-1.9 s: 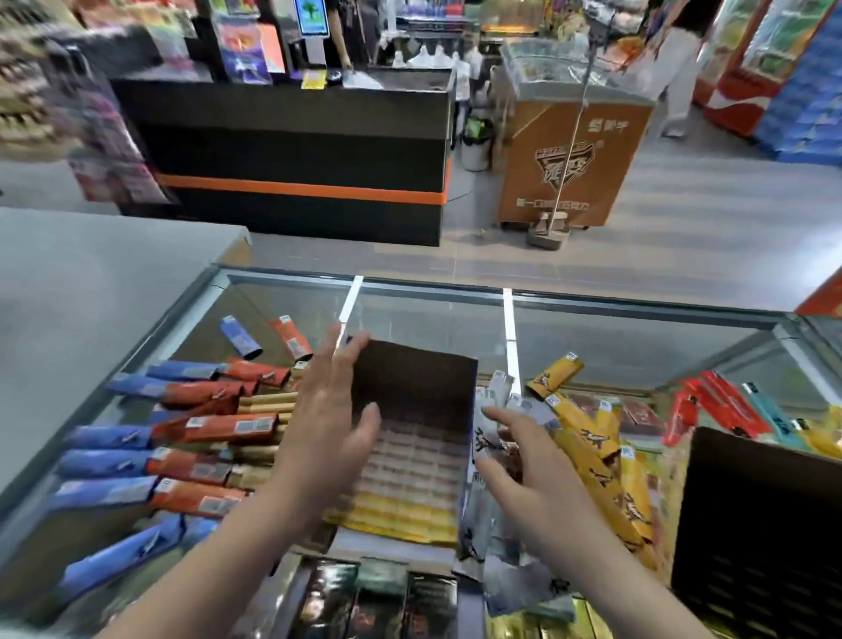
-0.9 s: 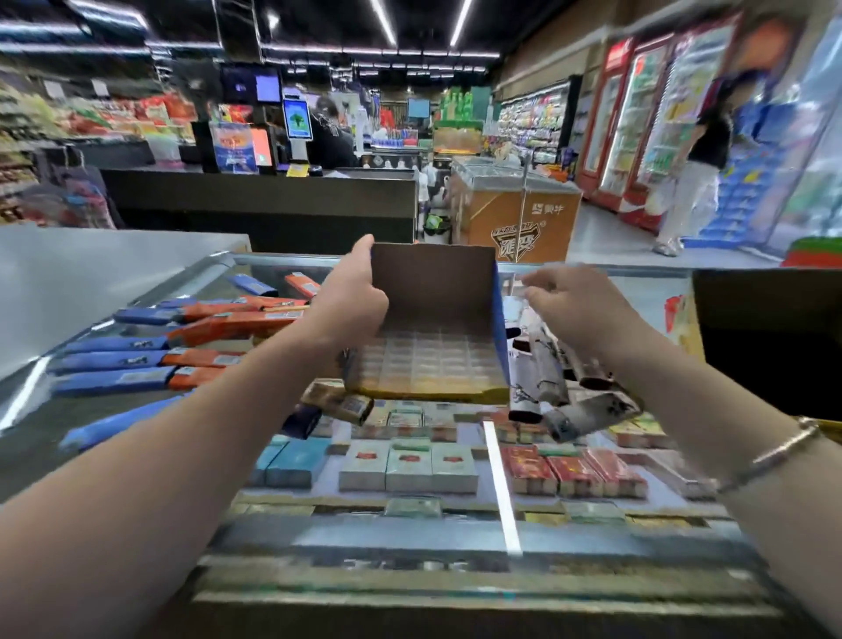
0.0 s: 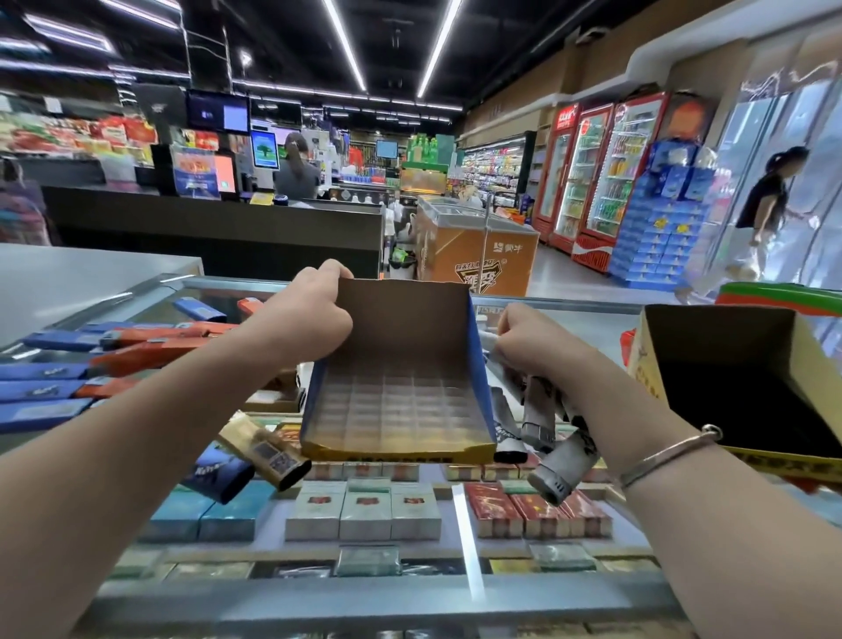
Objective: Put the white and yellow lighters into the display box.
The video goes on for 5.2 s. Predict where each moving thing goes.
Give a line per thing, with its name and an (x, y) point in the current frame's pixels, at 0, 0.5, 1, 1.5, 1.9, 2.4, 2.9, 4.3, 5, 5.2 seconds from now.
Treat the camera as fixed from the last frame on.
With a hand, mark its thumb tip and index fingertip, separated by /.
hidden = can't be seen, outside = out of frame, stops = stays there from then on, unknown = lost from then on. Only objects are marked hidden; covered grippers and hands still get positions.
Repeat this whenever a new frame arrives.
blue and yellow cardboard display box: (399, 372) (394, 368) (393, 366) (395, 365) (418, 379) (420, 386) stops
white lighter with black print: hidden hidden hidden hidden (464, 247) (370, 299) (353, 323) (368, 319) (360, 320) (355, 322)
white lighter with black print: hidden hidden hidden hidden (513, 291) (461, 318) stops
left hand: (334, 315)/(354, 287) (331, 314)/(348, 283) (328, 313)/(344, 282) (325, 310)/(330, 278) (378, 306)/(366, 271) (394, 272)/(387, 240) (376, 296)/(377, 277) (374, 285)/(379, 274) (363, 285)/(372, 277) (365, 286)/(374, 280)
right hand: (492, 347)/(503, 347) (473, 360)/(480, 339) (493, 301)/(494, 294) (464, 336)/(471, 334) (450, 266)/(461, 271) (398, 287)/(407, 292) (405, 280)/(419, 287) stops

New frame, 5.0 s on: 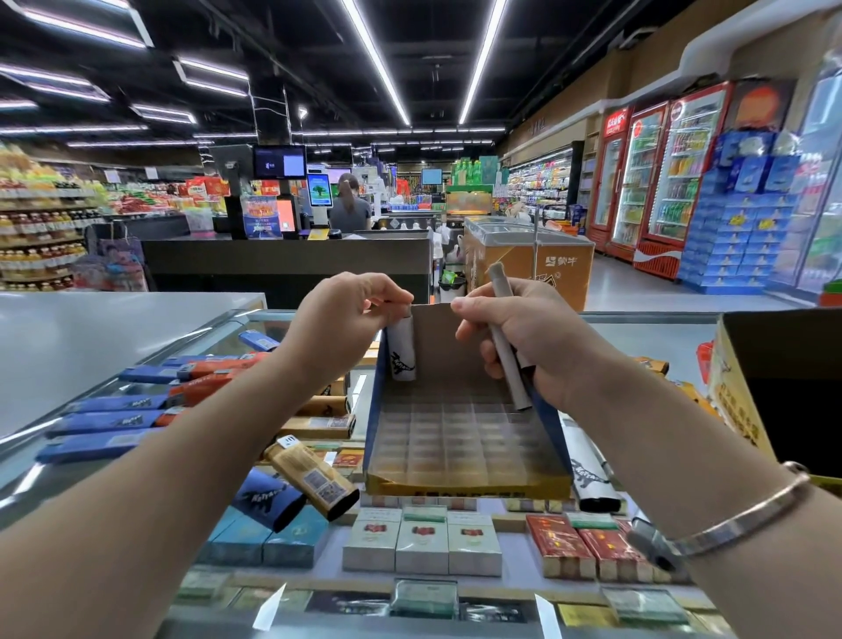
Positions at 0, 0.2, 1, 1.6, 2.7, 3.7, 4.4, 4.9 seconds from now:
white lighter with black print: (509, 337) (511, 339) (481, 350) (435, 325) (403, 353) (402, 357) hidden hidden
white lighter with black print: hidden hidden (506, 307) (502, 300) (524, 310) (429, 314) (399, 357) (401, 361)
left hand: (407, 309)/(416, 301) (409, 310)/(418, 304) (424, 314)/(426, 296) (453, 329)/(456, 267) (421, 325)/(419, 326) (432, 290)/(432, 262) (416, 328)/(421, 309) (420, 335)/(422, 327)
right hand: (448, 301)/(461, 307) (450, 304)/(463, 310) (462, 308)/(451, 285) (462, 257)/(446, 268) (486, 261)/(476, 284) (454, 321)/(435, 290) (497, 319)/(485, 308) (502, 319)/(489, 308)

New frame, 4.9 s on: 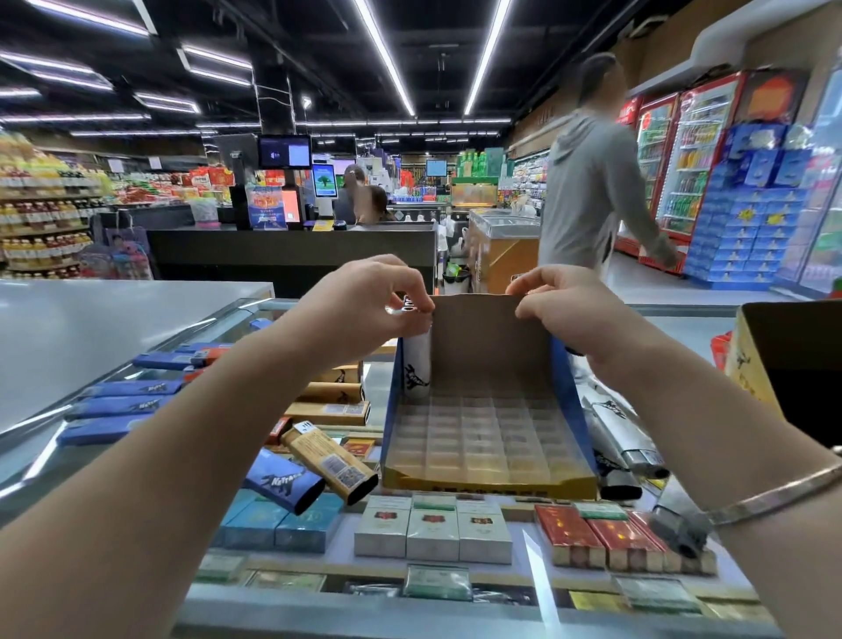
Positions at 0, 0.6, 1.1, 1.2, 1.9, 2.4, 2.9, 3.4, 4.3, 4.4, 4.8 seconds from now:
white lighter with black print: hidden (661, 411) (655, 419) (656, 419) (635, 410) (618, 340) (507, 342) (471, 336) (403, 363) (405, 368) (417, 339)
yellow lighter with black print: hidden hidden hidden hidden hidden hidden (545, 329) (543, 333) (530, 342) stops
yellow lighter with black print: hidden hidden hidden hidden hidden (658, 245) (573, 215) (550, 245) (546, 258) stops
left hand: (435, 324)/(438, 316) (424, 330)/(437, 298) (427, 327)/(443, 298) (429, 326)/(443, 300) (427, 325)/(443, 302) (436, 330)/(448, 306) (545, 318)/(535, 303) (490, 331)/(496, 306) (425, 321)/(430, 319) (421, 337)/(426, 326) (418, 316)/(421, 311)
right hand: (516, 309)/(504, 297) (605, 383)/(638, 361) (582, 394)/(600, 357) (583, 401)/(596, 361) (556, 386)/(591, 368) (608, 263)/(629, 260) (513, 232)/(531, 219) (507, 231)/(522, 262) (501, 239)/(521, 272) stops

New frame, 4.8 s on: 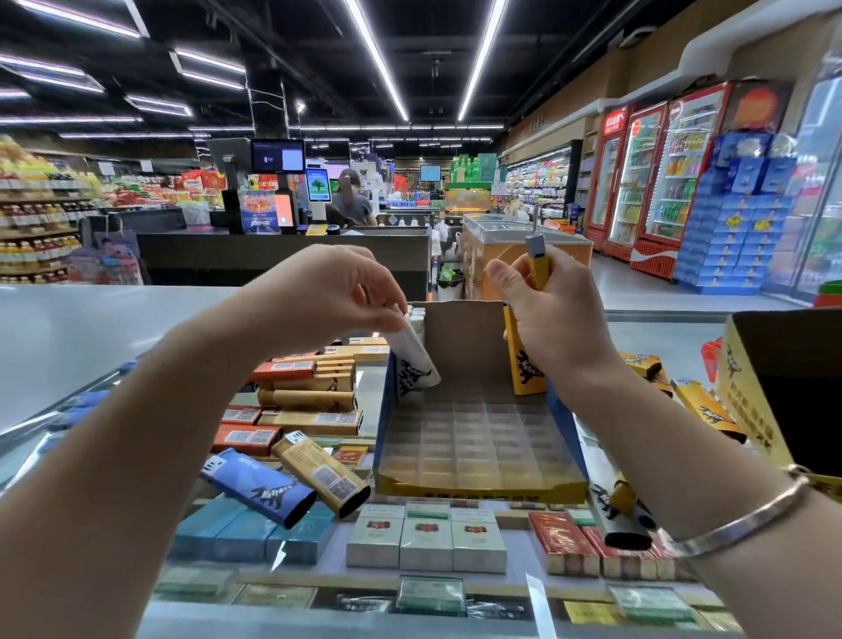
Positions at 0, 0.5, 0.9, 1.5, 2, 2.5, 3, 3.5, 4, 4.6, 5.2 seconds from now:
white lighter with black print: (410, 349) (411, 364) stops
yellow lighter with black print: (524, 352) (521, 353) (501, 343) (457, 315) (448, 343) (440, 345) (439, 353) (439, 353) hidden hidden hidden
yellow lighter with black print: (538, 266) (535, 269) (534, 267) (549, 262) (559, 300) (561, 298) (472, 309) (478, 322) (438, 331) (441, 349) (441, 353)
left hand: (412, 324)/(415, 318) (430, 341)/(438, 334) (452, 320)/(456, 300) (467, 307)/(480, 266) (450, 318)/(469, 300) (451, 326)/(456, 297) (483, 292)/(495, 256) (459, 315)/(471, 279) (459, 306)/(447, 288) (455, 320)/(449, 313) (456, 354)/(457, 300)
right hand: (493, 251)/(515, 286) (489, 251)/(512, 287) (488, 254)/(492, 286) (521, 211)/(504, 254) (547, 238)/(529, 278) (551, 240)/(533, 275) (431, 348)/(459, 341) (446, 334)/(449, 320) (501, 280)/(497, 280) (510, 297)/(503, 297) (539, 286)/(523, 289)

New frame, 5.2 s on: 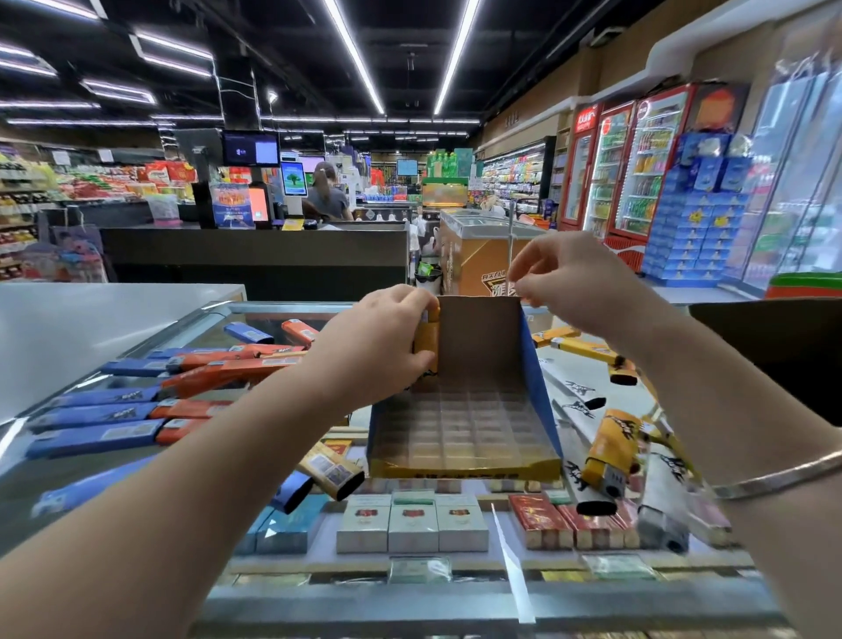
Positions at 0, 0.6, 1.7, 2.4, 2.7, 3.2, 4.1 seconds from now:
white lighter with black print: hidden hidden (572, 382) (514, 304) (481, 345) (400, 358) (401, 376)
white lighter with black print: hidden hidden (559, 344) (542, 284) (502, 320) (503, 317) (489, 336)
yellow lighter with black print: (610, 452) (600, 409) hidden (565, 305) (530, 336) (528, 334) (517, 347)
left hand: (441, 347)/(441, 296) (444, 348)/(440, 286) (430, 314)/(421, 271) (463, 309)/(442, 292) (472, 315)/(469, 298) (424, 322)/(435, 308) (440, 308)/(413, 320)
right hand: (519, 282)/(504, 285) (591, 455)/(572, 422) (541, 367)/(550, 352) (498, 286)/(499, 266) (454, 331)/(466, 307) (464, 317)/(472, 309) (446, 341)/(455, 336)

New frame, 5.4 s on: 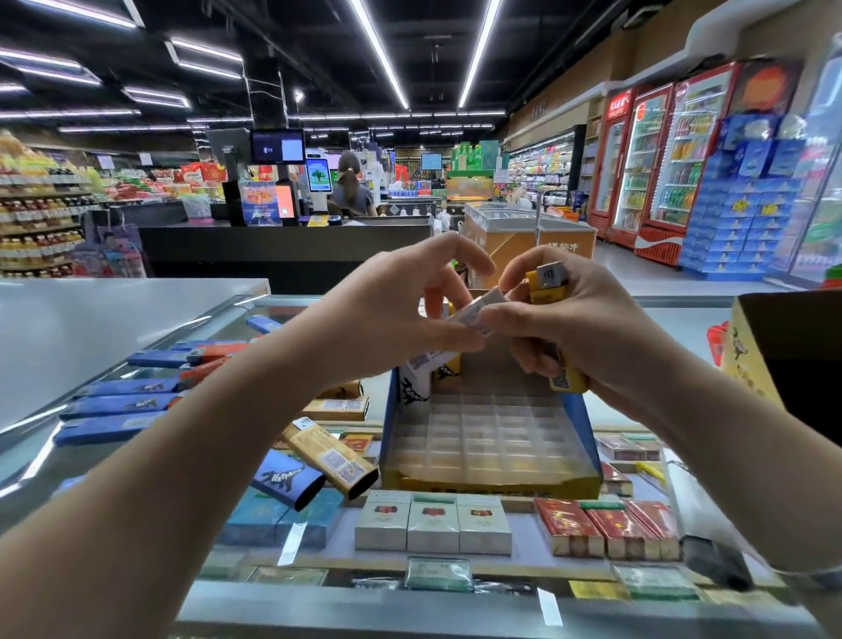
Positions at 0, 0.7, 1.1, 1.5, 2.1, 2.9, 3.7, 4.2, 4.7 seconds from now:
blue and yellow cardboard display box: (487, 402) (487, 402) (487, 402) (487, 402) (487, 402) (484, 395) (526, 404) stops
white lighter with black print: (454, 332) (426, 357) (412, 369) (414, 366) (417, 391) stops
yellow lighter with black print: (558, 328) (562, 332) (560, 335) (560, 334) (510, 360) (454, 339) (453, 348) (482, 358) (482, 358)
left hand: (491, 343)/(502, 274) (424, 363)/(445, 352) (430, 361)/(430, 327) (431, 350)/(431, 333) (533, 325)/(524, 310) (466, 299)/(487, 271) (467, 332)/(480, 297) (504, 339)/(509, 302) (500, 333)/(512, 303)
right hand: (487, 317)/(495, 290) (494, 292)/(499, 297) (492, 297)/(497, 301) (487, 322)/(493, 304) (473, 380)/(465, 252) (538, 351)/(517, 291) (551, 293)/(546, 268) (679, 412)/(697, 407) (696, 476)/(735, 464)

